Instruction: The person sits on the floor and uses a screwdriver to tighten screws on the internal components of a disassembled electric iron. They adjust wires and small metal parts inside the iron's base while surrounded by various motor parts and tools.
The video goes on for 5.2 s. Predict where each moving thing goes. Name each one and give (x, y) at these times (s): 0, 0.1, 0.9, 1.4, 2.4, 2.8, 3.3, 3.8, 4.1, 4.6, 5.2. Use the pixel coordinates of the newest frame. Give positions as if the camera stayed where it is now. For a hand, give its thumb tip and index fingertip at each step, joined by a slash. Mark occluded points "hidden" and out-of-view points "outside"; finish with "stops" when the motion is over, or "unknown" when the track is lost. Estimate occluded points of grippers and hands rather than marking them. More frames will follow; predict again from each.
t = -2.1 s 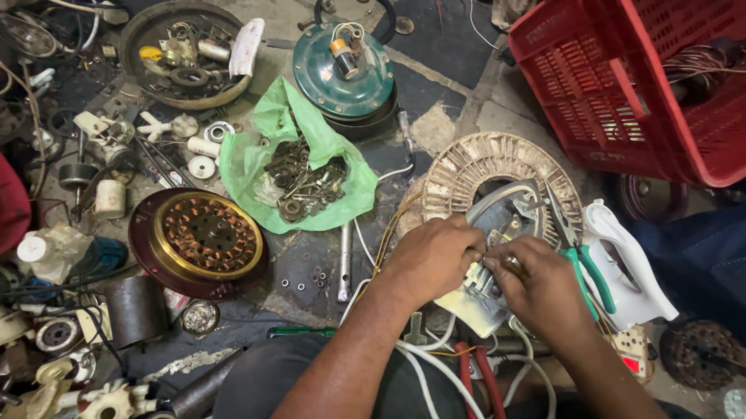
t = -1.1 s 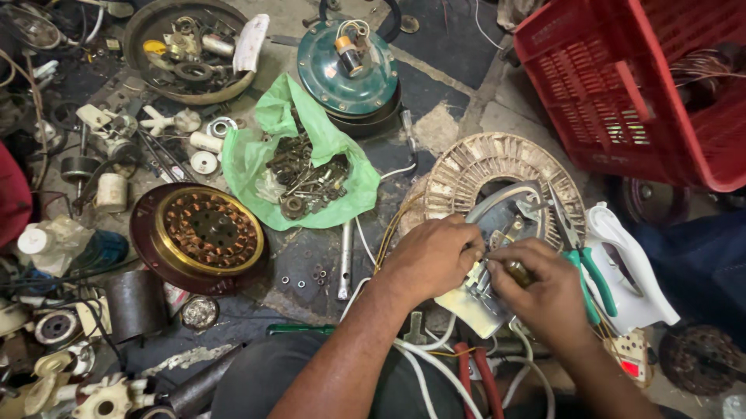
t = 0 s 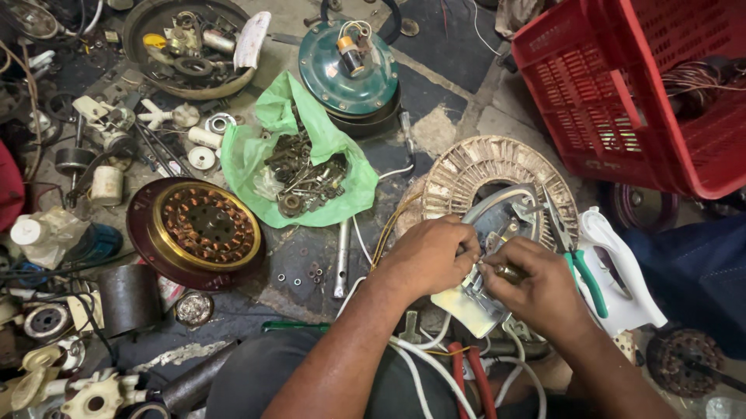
yellow-handled screwdriver: (506, 271) (504, 272) (506, 268) (502, 266) (538, 264) (528, 265) (530, 270) (524, 271) (524, 268) (524, 268) (516, 265)
left hand: (469, 258)/(470, 253) (468, 260)/(470, 253) (465, 259)/(468, 250) (456, 242)/(463, 235) (452, 268)/(454, 257) (455, 272)/(455, 258) stops
right hand: (484, 272)/(492, 265) (483, 272)/(490, 262) (477, 271)/(487, 265) (475, 274)/(486, 263) (537, 272)/(570, 231) (527, 270)/(561, 231) (518, 273)/(556, 233) (518, 278)/(544, 231) (517, 277)/(545, 226) (514, 275)/(543, 225) (512, 275)/(540, 232)

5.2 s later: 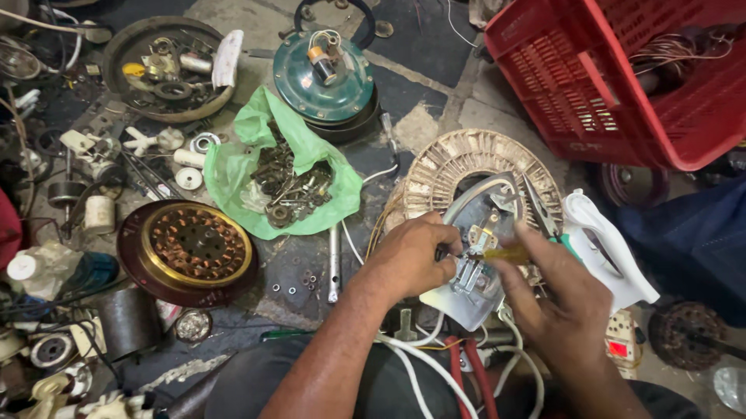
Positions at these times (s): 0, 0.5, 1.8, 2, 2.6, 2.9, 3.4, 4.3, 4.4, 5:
electric iron base: (476, 250) (477, 251) (464, 236) (460, 234) (469, 239) (474, 241) (478, 242) (490, 239) stops
yellow-handled screwdriver: (504, 254) (502, 258) (591, 296) (592, 294) (524, 259) (522, 262) (504, 259) (520, 250) (527, 247) (504, 250)
left hand: (451, 267)/(453, 252) (451, 267)/(455, 256) (421, 252)/(441, 231) (419, 272)/(431, 226) (468, 267)/(448, 233) (481, 274)/(452, 237) (486, 269)/(460, 239) (500, 267)/(473, 239) stops
right hand: (502, 264)/(523, 219) (500, 271)/(512, 232) (616, 295)/(637, 274) (626, 293)/(630, 287) (534, 275)/(531, 250) (534, 280)/(527, 254) (535, 281)/(523, 258) (533, 268)/(534, 256) (536, 268)/(524, 245) (544, 270)/(502, 244)

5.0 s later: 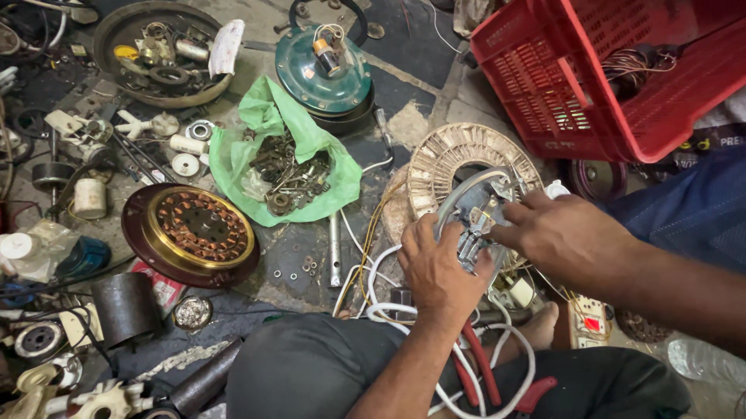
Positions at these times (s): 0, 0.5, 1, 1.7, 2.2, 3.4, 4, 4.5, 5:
yellow-handled screwdriver: (492, 236) (485, 237) (487, 235) (482, 234) (481, 234) (470, 373) hidden hidden hidden
left hand: (486, 253)/(460, 229) (486, 254)/(461, 228) (486, 255)/(460, 228) (482, 254)/(457, 227) (482, 256)/(458, 227) (448, 246)/(427, 217) (472, 397)/(482, 380) outside/(500, 411) (275, 252)/(282, 240)
right hand: (528, 253)/(490, 232) (520, 254)/(497, 239) (524, 249)/(517, 239) (521, 256)/(489, 235) (508, 243)/(489, 222) (468, 373)/(462, 352) (462, 371)/(469, 356) (472, 383)/(470, 375) (431, 381)/(428, 361)

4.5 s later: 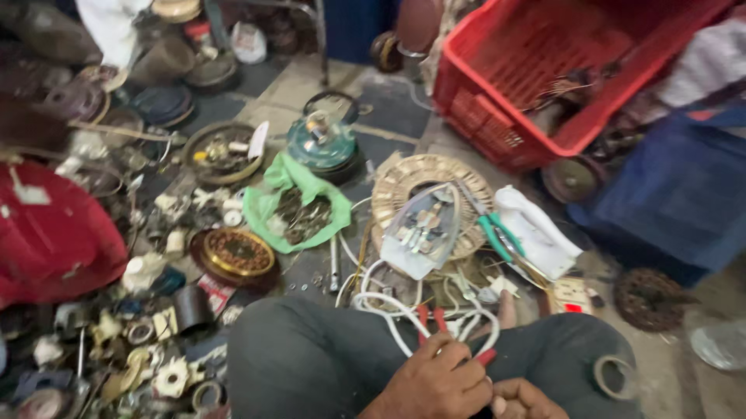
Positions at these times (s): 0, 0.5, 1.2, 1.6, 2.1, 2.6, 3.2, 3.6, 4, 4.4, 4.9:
electric iron base: (421, 229) (421, 229) (421, 229) (421, 229) (421, 229) (423, 242) (424, 241) (424, 243) (425, 245) (432, 234) (430, 262)
left hand: (477, 398)/(476, 386) (297, 279)/(301, 269) (327, 304)/(327, 297) (315, 295)/(311, 298) (418, 332)/(426, 311) (393, 230)/(391, 225) (405, 235)/(407, 232) (402, 247)/(410, 246) (402, 234)/(405, 228) (430, 261)/(433, 256) (379, 213)/(383, 204)
right hand: (490, 396)/(490, 389) (460, 405)/(454, 383) (450, 401)/(445, 384) (457, 395)/(453, 381) (451, 325)/(438, 325) (458, 272)/(457, 266) (449, 272)/(453, 261) (450, 273)/(454, 262) (449, 275)/(453, 264) (456, 278)/(447, 273) (467, 210)/(471, 207)

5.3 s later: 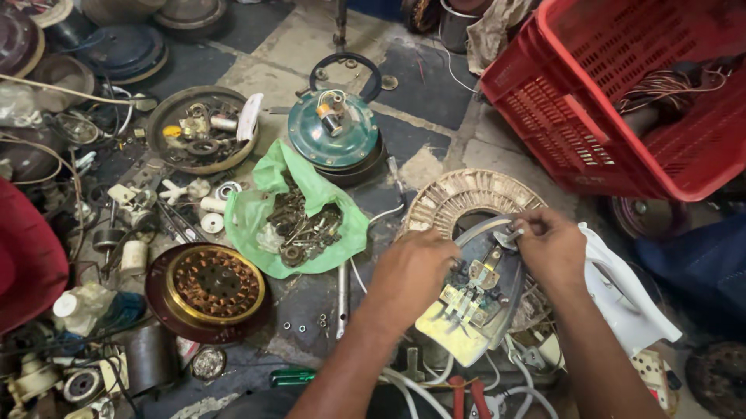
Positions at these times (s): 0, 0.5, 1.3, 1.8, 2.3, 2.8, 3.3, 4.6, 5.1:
electric iron base: (476, 291) (496, 281) (492, 280) (490, 283) (487, 276) (490, 275) (496, 278) (520, 309) (500, 304)
left hand: (447, 262)/(456, 256) (469, 260)/(476, 255) (480, 251)/(491, 250) (478, 263)/(484, 254) (478, 257)/(491, 251) (486, 256)/(494, 241) (492, 258)/(498, 240) (539, 221)/(522, 207) (525, 216)/(519, 199)
right hand: (518, 223)/(520, 219) (538, 226)/(538, 215) (504, 304)/(520, 267) (508, 280)/(514, 254) (482, 321)/(488, 300) (494, 315)/(496, 299) (512, 337)/(515, 319) (365, 314)/(368, 304) (366, 321)/(361, 312)

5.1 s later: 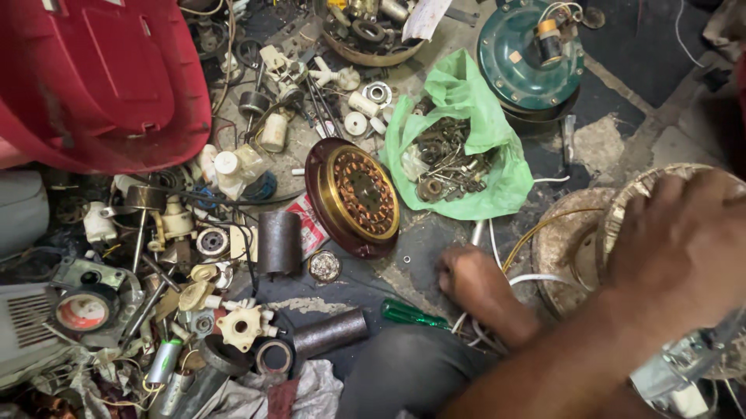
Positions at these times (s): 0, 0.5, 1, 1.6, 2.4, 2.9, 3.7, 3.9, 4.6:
electric iron base: (688, 343) (676, 285) (582, 304) (584, 313) (581, 312) (593, 313) stops
left hand: (742, 250)/(741, 226) (590, 207)/(618, 222) (539, 216)/(553, 225) (559, 243)/(561, 237) (561, 255)/(566, 247) (578, 269)/(581, 255) (577, 282)/(576, 273) (581, 278)/(588, 269) (577, 288)/(577, 275)
right hand: (445, 276)/(443, 266) (610, 265)/(639, 235) (674, 268)/(680, 256) (654, 266)/(659, 248) (645, 262)/(654, 257) (648, 259)/(660, 257) (659, 261)/(665, 246) (656, 262)/(663, 249) (644, 259)/(661, 243)

